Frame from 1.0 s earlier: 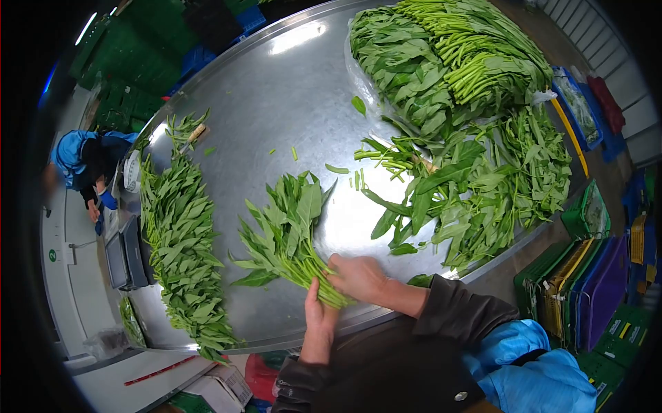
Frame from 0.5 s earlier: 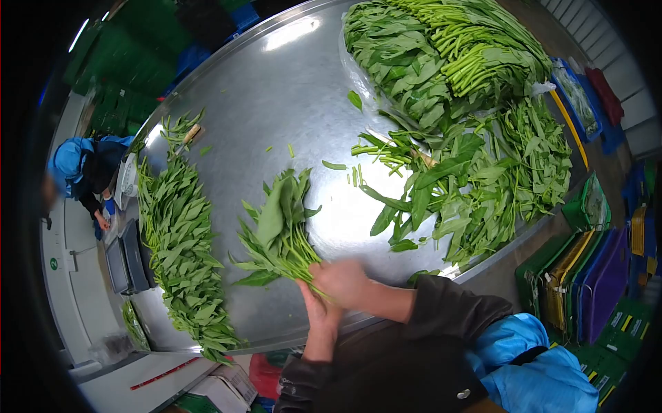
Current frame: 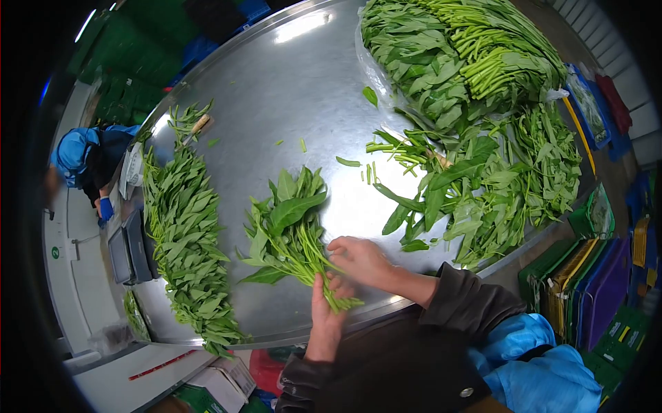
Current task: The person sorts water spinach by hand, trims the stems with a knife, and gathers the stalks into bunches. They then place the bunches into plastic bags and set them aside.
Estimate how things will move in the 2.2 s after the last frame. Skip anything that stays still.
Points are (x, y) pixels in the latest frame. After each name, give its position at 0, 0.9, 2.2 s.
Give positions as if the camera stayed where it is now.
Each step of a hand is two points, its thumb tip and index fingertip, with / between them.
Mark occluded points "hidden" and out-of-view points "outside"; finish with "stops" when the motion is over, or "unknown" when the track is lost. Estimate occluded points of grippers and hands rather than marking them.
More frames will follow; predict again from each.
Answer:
bunch of water spinach: (294, 235) (297, 236) (307, 239)
left hand: (312, 272)/(329, 274) (341, 276)/(342, 267) (351, 281)/(352, 277)
right hand: (333, 257)/(333, 247) (319, 258)/(321, 249) (347, 262)/(347, 261)

